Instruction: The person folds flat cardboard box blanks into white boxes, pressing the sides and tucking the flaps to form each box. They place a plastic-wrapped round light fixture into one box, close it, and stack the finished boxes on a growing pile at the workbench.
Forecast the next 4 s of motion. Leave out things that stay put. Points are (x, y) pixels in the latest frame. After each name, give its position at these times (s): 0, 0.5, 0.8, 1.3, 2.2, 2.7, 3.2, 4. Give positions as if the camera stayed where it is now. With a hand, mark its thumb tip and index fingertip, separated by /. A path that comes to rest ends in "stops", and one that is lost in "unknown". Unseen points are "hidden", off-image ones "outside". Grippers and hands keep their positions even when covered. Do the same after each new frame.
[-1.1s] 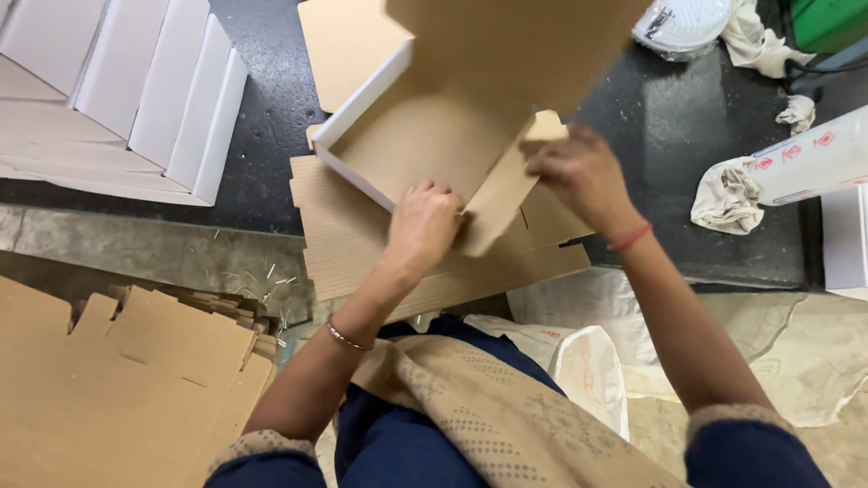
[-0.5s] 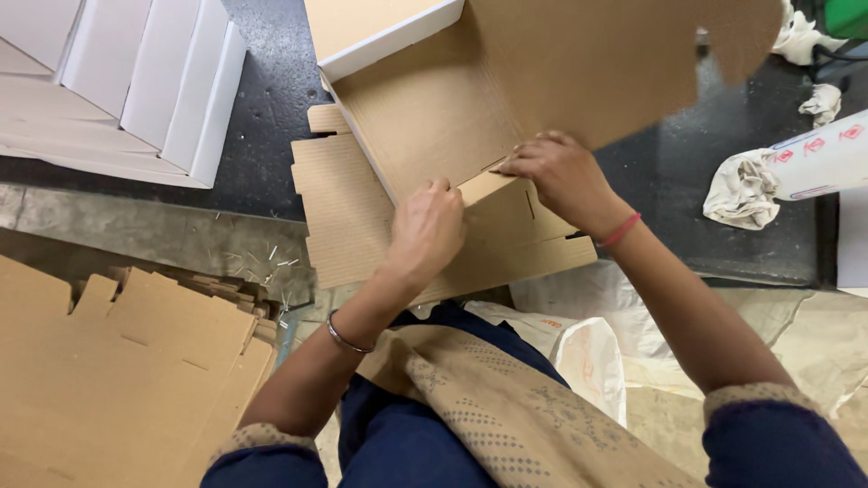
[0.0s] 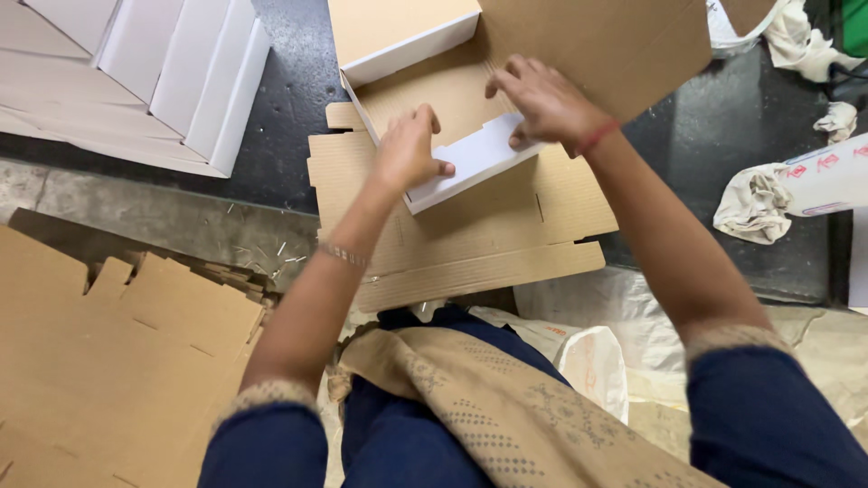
white cardboard box with lid: (437, 108) (433, 118) (434, 110) (405, 125) (445, 148) stops
plastic-wrapped round light fixture: (736, 16) (736, 16) (736, 16) outside (466, 134) (440, 155) (440, 155) hidden
left hand: (449, 167)/(437, 135) (477, 179)/(453, 180) (480, 178)/(458, 180) (481, 219)/(468, 168) (407, 213)/(402, 201) (328, 2)/outside (370, 81)/(334, 2) (402, 231)/(374, 182)
right hand: (515, 140)/(494, 103) (478, 189)/(497, 158) (475, 191)/(495, 162) (653, 21)/outside (522, 187)/(514, 137) (569, 9)/outside (545, 78)/(551, 31) (521, 218)/(517, 161)

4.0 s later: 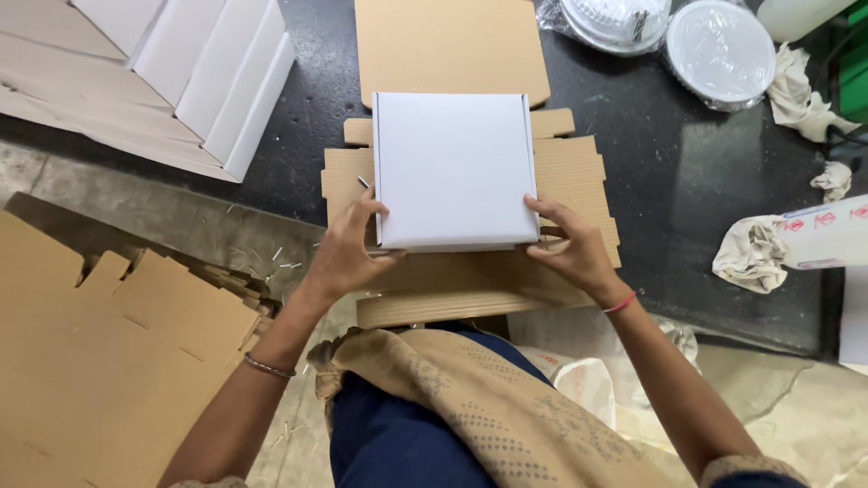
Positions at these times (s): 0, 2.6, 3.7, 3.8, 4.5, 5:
white cardboard box with lid: (454, 169) (484, 47) (467, 174) (485, 181) (564, 285) (697, 371)
small thin cardboard scrap: (364, 182) hidden hidden hidden hidden (694, 257)
left hand: (407, 251)/(384, 201) outside (315, 195)/(335, 192) (341, 173)/(353, 164) (553, 217)/(559, 226) (694, 266)/(696, 278)
right hand: (526, 248)/(526, 193) (439, 141)/(423, 117) (546, 185)/(515, 188) (563, 198)/(537, 197) (701, 368)/(664, 334) (788, 455)/(756, 412)

